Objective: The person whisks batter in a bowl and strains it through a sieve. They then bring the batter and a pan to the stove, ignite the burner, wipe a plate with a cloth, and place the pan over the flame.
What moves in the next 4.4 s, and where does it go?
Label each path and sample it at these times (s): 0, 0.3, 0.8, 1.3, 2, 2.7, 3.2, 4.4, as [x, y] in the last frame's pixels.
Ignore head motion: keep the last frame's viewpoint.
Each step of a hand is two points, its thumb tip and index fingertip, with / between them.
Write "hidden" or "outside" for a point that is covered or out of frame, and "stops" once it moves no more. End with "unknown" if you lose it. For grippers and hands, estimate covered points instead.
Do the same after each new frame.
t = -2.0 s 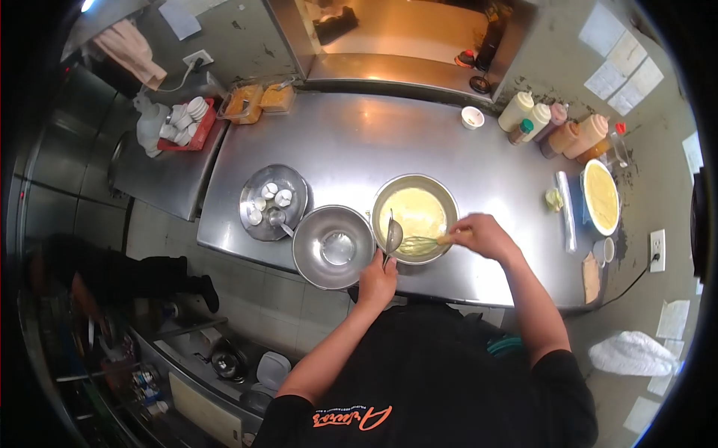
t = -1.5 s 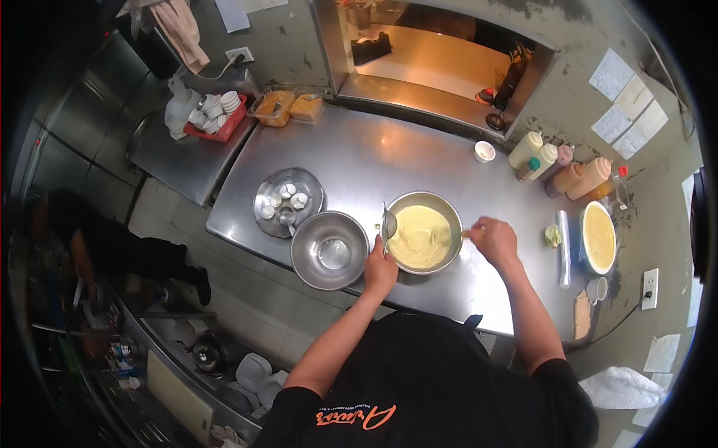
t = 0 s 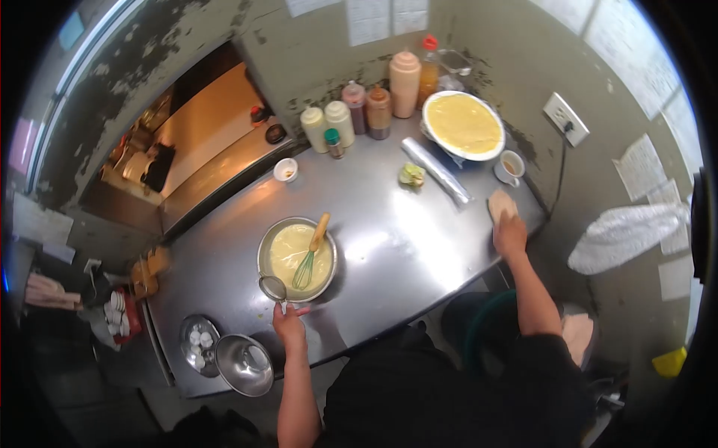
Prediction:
large steel mixing bowl: [297, 260] [297, 260] [297, 260] [297, 260] [297, 260] [297, 260] [297, 260] [303, 278]
small metal sieve: [274, 289] [227, 348] [238, 396] [228, 429] [216, 428] [220, 379] [281, 310] [257, 295]
smaller steel bowl: [245, 365] [245, 365] [256, 361] [243, 394] [230, 395] [247, 350] stops
peach wiping cloth: [501, 206] [446, 233] [251, 326] [221, 366] [243, 370] [332, 376] stops
left hand: [290, 306]/[283, 300] [245, 356]/[251, 350] [256, 387]/[263, 392] [245, 421]/[252, 425] [233, 419]/[239, 420] [232, 379]/[246, 382] [299, 332]/[302, 325] [276, 312]/[270, 301]
right hand: [496, 229]/[504, 214] [446, 251]/[455, 226] [283, 342]/[277, 310] [272, 383]/[249, 359] [271, 397]/[249, 378] [352, 248]/[345, 229] [318, 258]/[316, 247] [310, 259]/[316, 252]

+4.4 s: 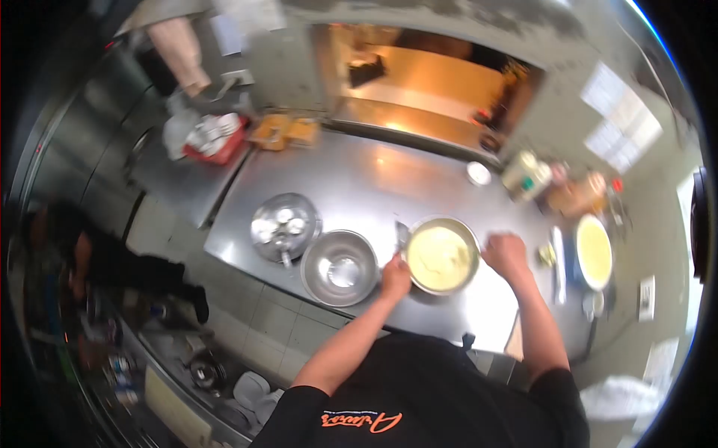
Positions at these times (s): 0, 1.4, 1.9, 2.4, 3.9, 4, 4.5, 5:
green whisk with wooden handle: [471, 255] [450, 256] [470, 245] [473, 263] [450, 258] [464, 254] [468, 247] [466, 253]
small metal sieve: [402, 236] [407, 236] [406, 235] [407, 236] [408, 235] [408, 237] [409, 236] [421, 248]
right hand: [483, 249]/[490, 248] [459, 255]/[466, 253] [479, 243]/[482, 240] [482, 255]/[489, 251] [464, 255]/[471, 250] [477, 249]/[485, 247] [476, 248]/[485, 247] [480, 240]/[489, 241]

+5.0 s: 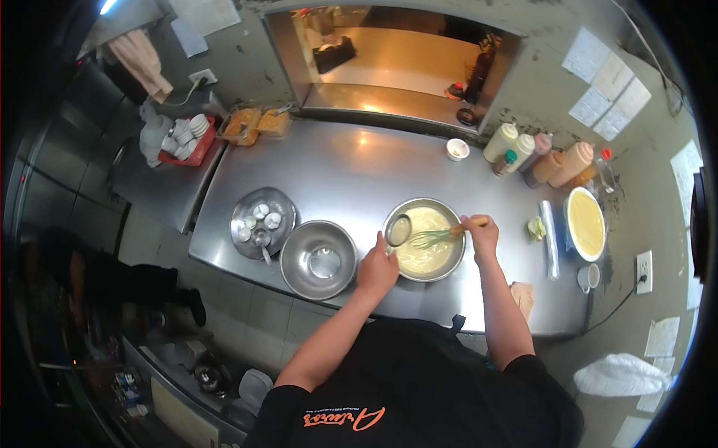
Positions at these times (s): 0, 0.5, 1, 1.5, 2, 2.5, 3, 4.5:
large steel mixing bowl: [424, 240] [423, 239] [419, 237] [418, 238] [418, 241] [427, 246] [412, 221] [314, 205]
green whisk with wooden handle: [448, 233] [442, 245] [442, 244] [439, 247] [442, 251] [454, 256] [444, 232] [350, 198]
small metal sieve: [398, 232] [291, 255] [274, 273] [270, 253] [280, 246] [240, 224] [252, 235] [310, 267]
left hand: [392, 253]/[381, 235] [301, 282]/[289, 274] [287, 296]/[275, 292] [297, 278]/[276, 277] [296, 278]/[278, 272] [245, 243]/[245, 247] [259, 256]/[254, 255] [312, 290]/[303, 281]
right hand: [461, 218]/[471, 219] [456, 227]/[458, 221] [455, 222]/[457, 218] [446, 233]/[450, 232] [450, 238]/[455, 239] [462, 240]/[464, 241] [451, 213]/[454, 212] [345, 171]/[351, 166]

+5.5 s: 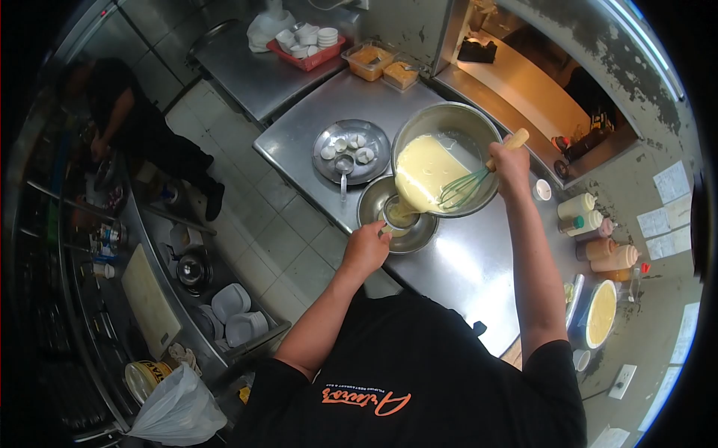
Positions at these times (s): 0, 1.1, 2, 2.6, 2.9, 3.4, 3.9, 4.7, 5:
large steel mixing bowl: [448, 159] [451, 150] [452, 145] [450, 143] [450, 142] [446, 141] [445, 140] [429, 156] [424, 164]
green whisk with wooden handle: [484, 170] [490, 162] [490, 157] [489, 157] [488, 156] [487, 157] [487, 158] [472, 173] [466, 184]
right hand: [494, 147]/[500, 149] [498, 140]/[507, 141] [501, 133]/[510, 135] [501, 130]/[505, 132] [501, 129]/[505, 130] [498, 128]/[503, 129] [499, 130]/[507, 135] [479, 156]/[487, 157] [472, 166]/[479, 163]

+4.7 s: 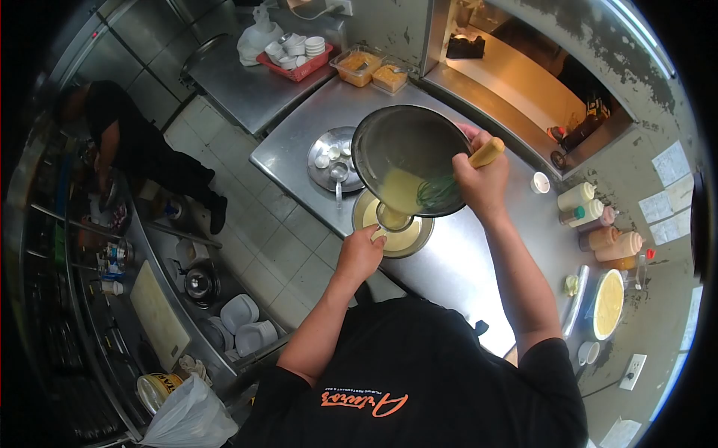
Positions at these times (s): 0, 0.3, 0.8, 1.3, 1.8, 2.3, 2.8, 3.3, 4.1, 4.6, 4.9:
large steel mixing bowl: [413, 160] [407, 169] [397, 137] [394, 166] [474, 186] [487, 223] [488, 222] [488, 222] [488, 222] [488, 222] [496, 210]
green whisk with wooden handle: [459, 174] [453, 185] [484, 186] [454, 194] [485, 215] [494, 247] [498, 254] [511, 249] [498, 233] [498, 233] [508, 226]
small metal sieve: [394, 217] [394, 218] [395, 210] [393, 216] [390, 212] [387, 207] [384, 210] [382, 202] [476, 221] [476, 221] [488, 215]
round steel plate with eggshells: [335, 159] [335, 159] [335, 159] [335, 159] [335, 159] [335, 159] [335, 159] [335, 159] [335, 159] [334, 155] [308, 167]
metal measuring scoop: [339, 175] [339, 175] [339, 175] [339, 175] [339, 175] [339, 175] [339, 175] [339, 175] [339, 175] [330, 172] [304, 188]
left hand: [384, 238]/[376, 226] [384, 237]/[376, 225] [384, 233]/[377, 223] [383, 234]/[377, 224] [380, 237]/[373, 225] [379, 229]/[371, 218] [377, 234]/[370, 223] [384, 228]/[376, 216] [320, 184]/[316, 186] [324, 188]/[329, 187] [302, 200]/[307, 200]
right hand: [463, 156]/[471, 156] [456, 167]/[462, 163] [467, 156]/[489, 162] [451, 172]/[462, 170] [501, 206]/[504, 207] [512, 243]/[511, 247] [523, 256]/[518, 260] [529, 256]/[525, 259] [494, 269]/[492, 268] [488, 249]/[478, 253] [501, 244]/[497, 239]

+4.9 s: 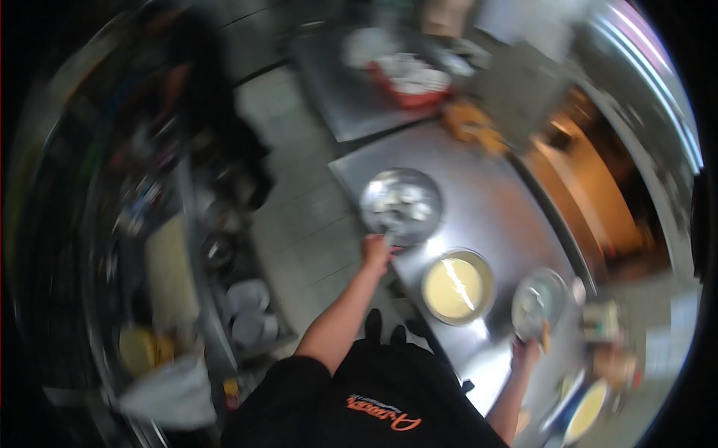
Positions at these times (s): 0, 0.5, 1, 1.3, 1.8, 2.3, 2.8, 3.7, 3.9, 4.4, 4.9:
large steel mixing bowl: [541, 305] [456, 211] [198, 253] [177, 267] [172, 271] hidden hidden hidden hidden hidden hidden
green whisk with wooden handle: [544, 321] [471, 209] [201, 239] [172, 245] [164, 238] hidden hidden hidden hidden hidden hidden
small metal sieve: [532, 307] [450, 226] [208, 259] hidden hidden hidden hidden hidden hidden hidden hidden
smaller steel bowl: [457, 287] [457, 287] [457, 287] [457, 287] [457, 287] [457, 287] [457, 287] [443, 289] [410, 294] [272, 394] outside
round steel plate with eggshells: [402, 207] [239, 273] [141, 288] [149, 276] [158, 268] stops
metal measuring scoop: [392, 226] [230, 303] [132, 308] [135, 293] [136, 282] [179, 220] [470, 275] [452, 292] [418, 307] [257, 447] outside
left hand: [381, 235]/[384, 236] [250, 304]/[256, 301] [162, 312]/[165, 311] [162, 300]/[165, 299] [165, 295]/[169, 296] [221, 246]/[226, 249] [390, 291]/[392, 283] [302, 390]/[302, 394] [311, 436]/[315, 439] outside outside
right hand: [533, 335]/[530, 328] [487, 248]/[484, 254] [222, 250]/[224, 254] [181, 262]/[187, 265] [198, 278]/[205, 283] [230, 249]/[231, 255] [491, 297]/[490, 295] [474, 284]/[468, 279] [441, 290]/[433, 283] [280, 394]/[272, 387] outside

